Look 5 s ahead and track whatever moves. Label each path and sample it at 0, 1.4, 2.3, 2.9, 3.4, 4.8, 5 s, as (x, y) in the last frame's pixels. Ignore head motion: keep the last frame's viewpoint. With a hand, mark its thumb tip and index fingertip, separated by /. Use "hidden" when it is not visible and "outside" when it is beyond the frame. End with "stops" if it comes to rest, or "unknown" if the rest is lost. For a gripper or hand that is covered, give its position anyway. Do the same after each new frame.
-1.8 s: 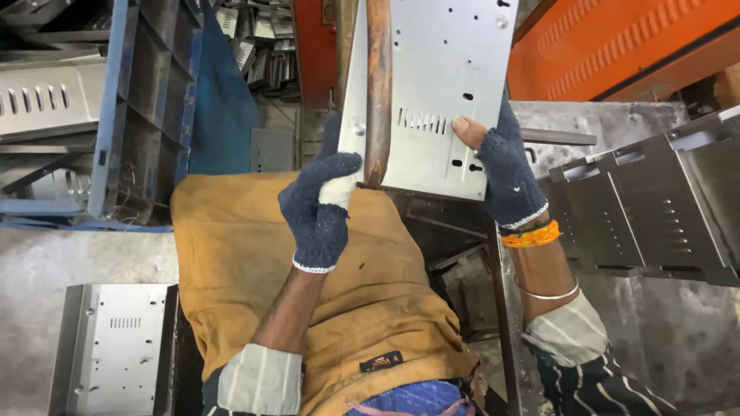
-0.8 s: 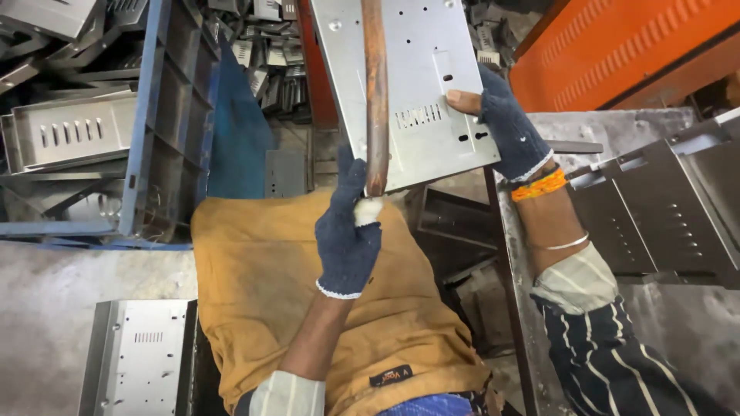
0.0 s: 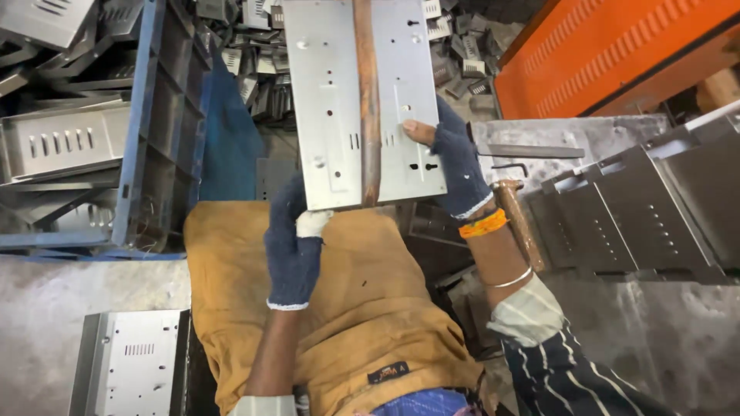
perforated sheet metal chassis: (364, 102) (402, 149) (422, 142) (340, 248) (264, 166) (289, 166) (335, 263)
left hand: (317, 210)/(302, 180) (358, 194)/(317, 132) (355, 178)/(326, 125) (248, 252)/(284, 223) (332, 165)/(311, 163) (356, 177)/(331, 179) (394, 246)/(370, 256)
right hand: (411, 126)/(403, 95) (383, 150)/(393, 157) (387, 155)/(403, 161) (399, 212)/(407, 234) (362, 206)/(377, 142) (427, 167)/(400, 145) (433, 199)/(413, 210)

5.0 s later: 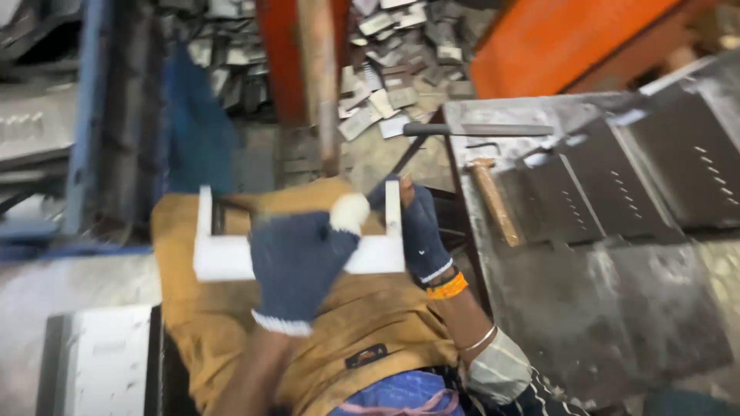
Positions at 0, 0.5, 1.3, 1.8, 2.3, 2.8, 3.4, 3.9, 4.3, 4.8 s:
perforated sheet metal chassis: (298, 245) outside hidden hidden hidden hidden hidden hidden hidden hidden
perforated sheet metal chassis: (102, 361) (83, 370) (66, 378) (87, 363) (211, 243) (250, 48) (352, 133) (332, 159) (353, 154) (349, 99)
louvered metal end panel: (35, 125) (35, 125) (35, 125) (35, 125) (22, 129) outside (238, 207) (304, 207) (304, 207) (282, 146)
left hand: (355, 225)/(332, 236) (530, 307)/(571, 262) (142, 354)/(119, 359) (156, 376)/(132, 313) (38, 170)/(33, 140) outside (204, 207)/(250, 198) (262, 194)/(300, 204) (264, 185)/(301, 174) (338, 192)/(260, 120)
right hand: (401, 179)/(381, 191) outside (382, 204)/(369, 174) (180, 328)/(132, 313) (282, 282)/(300, 241) (299, 299)/(317, 250) (425, 163)/(411, 144) (359, 214)/(366, 183) (360, 211)/(373, 179) (362, 155)/(363, 133)

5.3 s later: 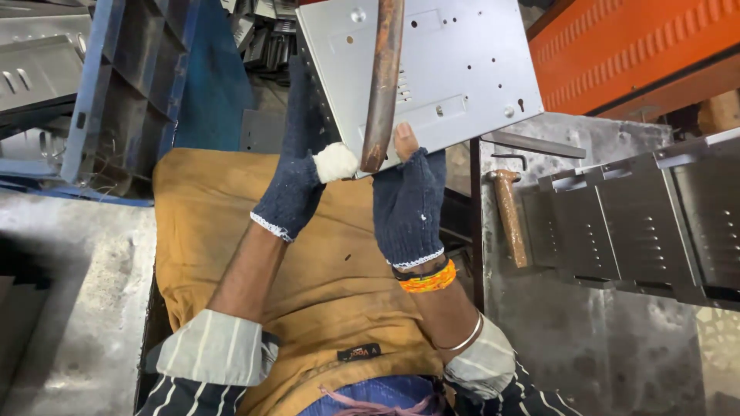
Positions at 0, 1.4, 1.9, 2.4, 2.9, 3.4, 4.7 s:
perforated sheet metal chassis: (419, 72) (410, 120) (421, 98) (419, 95) (414, 78) (401, 60) (344, 71)
louvered metal end panel: (318, 98) (362, 215) (394, 203) (400, 206) (401, 190) hidden hidden
left hand: (364, 167)/(304, 64) (304, 169)/(314, 120) (324, 169)/(340, 150) (323, 177)/(341, 162) (336, 182)/(340, 151) (378, 188)/(352, 140) (283, 188)/(262, 140)
right hand: (403, 132)/(405, 118) (455, 171)/(443, 134) (460, 140)/(453, 110) (445, 157)/(451, 118) (465, 117)/(448, 88) (460, 88)/(442, 66) (404, 116)/(400, 81)

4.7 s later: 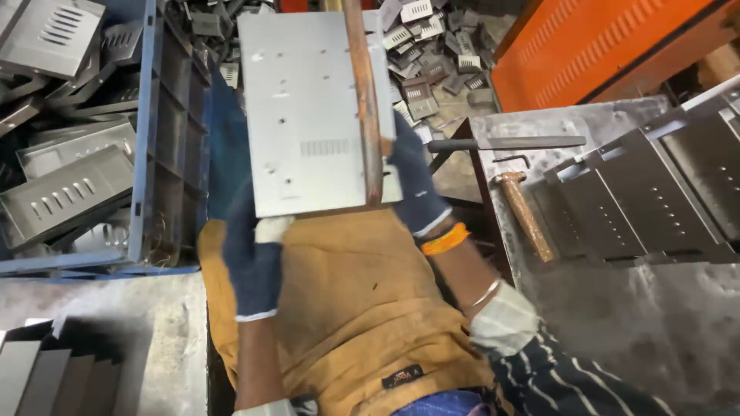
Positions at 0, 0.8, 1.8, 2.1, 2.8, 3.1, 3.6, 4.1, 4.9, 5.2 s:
perforated sheet metal chassis: (318, 113) (363, 101) (348, 199) (384, 155) (397, 155) (393, 153) (400, 146) (411, 170) (346, 267) (349, 254)
louvered metal end panel: hidden hidden (319, 183) (325, 182) (327, 190) (322, 185) (331, 182) (340, 200) (345, 262) (369, 255)
left hand: (289, 221)/(263, 185) (346, 222)/(322, 180) (302, 175)/(291, 144) (342, 201)/(299, 134) (344, 223)/(310, 145) (347, 220)/(309, 141) (311, 142)/(310, 113) (313, 160)/(322, 138) (293, 277)/(274, 269) (280, 261)/(275, 255)
right hand: (378, 136)/(369, 109) (425, 113)/(410, 96) (370, 160)/(371, 157) (367, 157)/(376, 160) (364, 172)/(387, 178) (362, 172)/(384, 179) (364, 158)/(375, 160) (357, 180)/(384, 194) (426, 232)/(413, 250) (430, 213)/(432, 198)

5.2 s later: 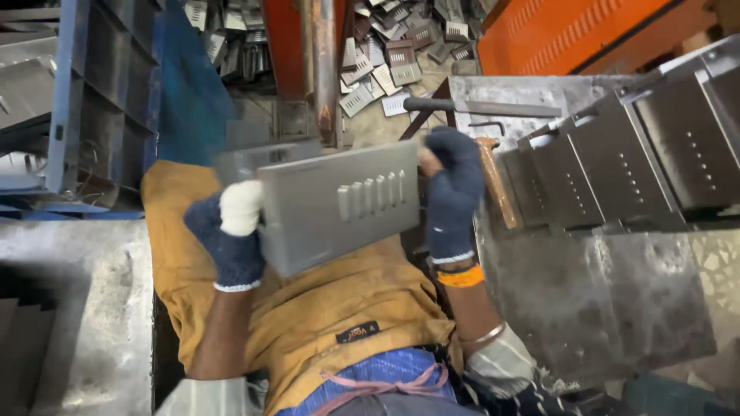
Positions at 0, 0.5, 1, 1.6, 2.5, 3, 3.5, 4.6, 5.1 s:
perforated sheet metal chassis: hidden hidden hidden hidden outside outside outside (686, 173) (635, 187)
perforated sheet metal chassis: (324, 196) (210, 77) (225, 72) (241, 65) (496, 215) outside outside outside outside
louvered metal end panel: (345, 206) hidden hidden hidden (570, 252) outside outside outside outside
stack of welded metal chassis: (630, 162) (630, 162) (630, 162) (630, 162) (630, 162) (630, 162) (630, 162) (574, 187) (566, 190)
left hand: (248, 200)/(244, 194) (285, 89)/(263, 85) (292, 94)/(272, 84) (302, 84)/(275, 79) (558, 304)/(542, 279) (660, 285)/(705, 250) (588, 244)/(607, 225) (498, 191)/(496, 159) (494, 202)/(494, 162)
right hand: (414, 162)/(418, 147) (329, 140)/(349, 66) (333, 148)/(347, 81) (350, 102)/(349, 69) (588, 150)/(549, 185) outside outside (494, 229)/(520, 239) (488, 231)/(489, 234)

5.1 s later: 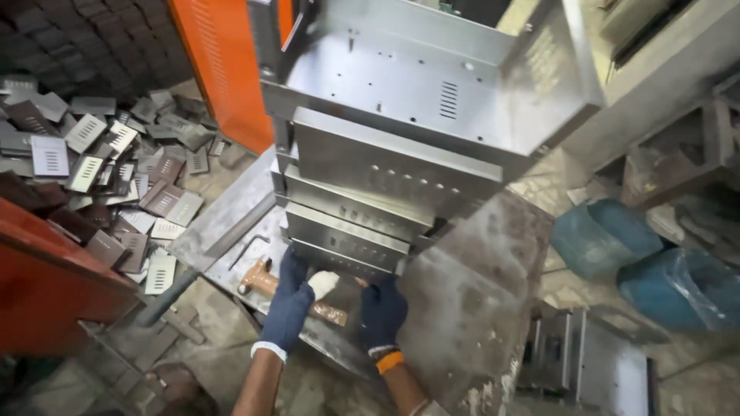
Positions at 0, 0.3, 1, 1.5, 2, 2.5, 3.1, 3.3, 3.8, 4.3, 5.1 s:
perforated sheet metal chassis: (395, 168) (477, 140) (542, 94) (563, 86) hidden hidden hidden hidden hidden hidden hidden
perforated sheet metal chassis: (422, 75) (525, 43) (585, 2) outside hidden hidden hidden hidden hidden hidden hidden
louvered metal end panel: (553, 64) (649, 42) (695, 26) (730, 18) hidden hidden hidden hidden hidden hidden hidden
stack of welded metal chassis: (353, 229) (407, 199) (451, 161) (470, 159) (525, 207) stops
left hand: (329, 277)/(300, 240) (369, 253)/(340, 215) (412, 219)/(374, 178) (396, 247)/(371, 205) (284, 375)/(272, 330) outside outside outside outside unknown
right hand: (363, 282)/(367, 281) (412, 258)/(415, 254) (434, 230)/(439, 232) (442, 229)/(459, 222) (311, 314)/(313, 305) outside outside outside outside outside outside

